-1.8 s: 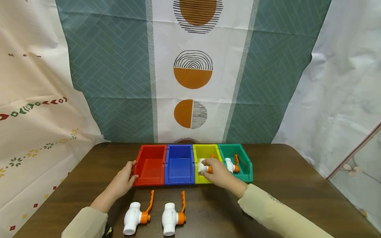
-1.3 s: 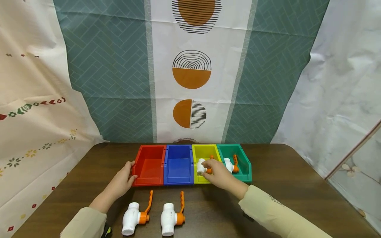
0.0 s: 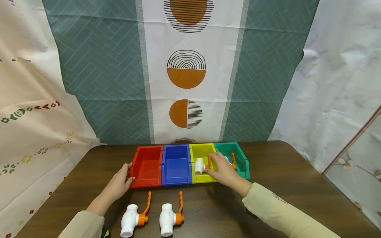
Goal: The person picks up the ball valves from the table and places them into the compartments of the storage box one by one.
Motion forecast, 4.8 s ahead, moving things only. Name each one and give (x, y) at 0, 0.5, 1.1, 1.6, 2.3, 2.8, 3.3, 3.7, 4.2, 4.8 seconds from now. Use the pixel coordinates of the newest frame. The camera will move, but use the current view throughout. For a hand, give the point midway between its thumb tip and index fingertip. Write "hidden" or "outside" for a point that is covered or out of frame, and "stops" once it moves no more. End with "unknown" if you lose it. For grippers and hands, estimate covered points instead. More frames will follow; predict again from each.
right hand: (205, 163) (209, 162) (215, 160) (219, 161) (227, 158) (230, 159) (235, 158) (239, 159) (243, 160) (244, 161)

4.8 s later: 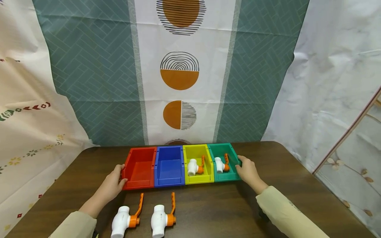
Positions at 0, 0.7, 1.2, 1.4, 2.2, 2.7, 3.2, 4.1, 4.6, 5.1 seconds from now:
left hand: (123, 174) (123, 174) (123, 174) (124, 172) (123, 174) (134, 178) (142, 188) (155, 206) (157, 212) (162, 216)

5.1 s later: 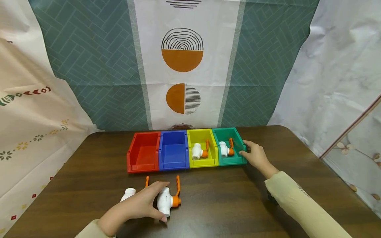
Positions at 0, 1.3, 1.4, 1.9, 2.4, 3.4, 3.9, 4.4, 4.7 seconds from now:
white ball valve with orange handle: (167, 202) (167, 201) (167, 201) (167, 201) (167, 201) (170, 205) (170, 198) (169, 195) (169, 191)
left hand: (167, 200) (167, 204) (167, 204) (167, 203) (167, 204) (170, 207) (169, 200) (169, 197) (169, 193)

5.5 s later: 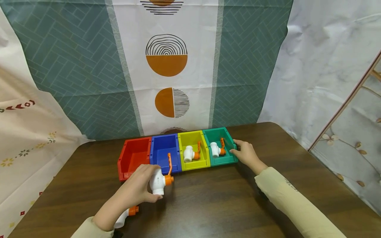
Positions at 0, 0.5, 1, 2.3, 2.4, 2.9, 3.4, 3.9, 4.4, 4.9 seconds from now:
white ball valve with orange handle: (160, 181) (159, 174) (161, 167) (162, 157) stops
left hand: (159, 184) (158, 176) (160, 168) (161, 157) stops

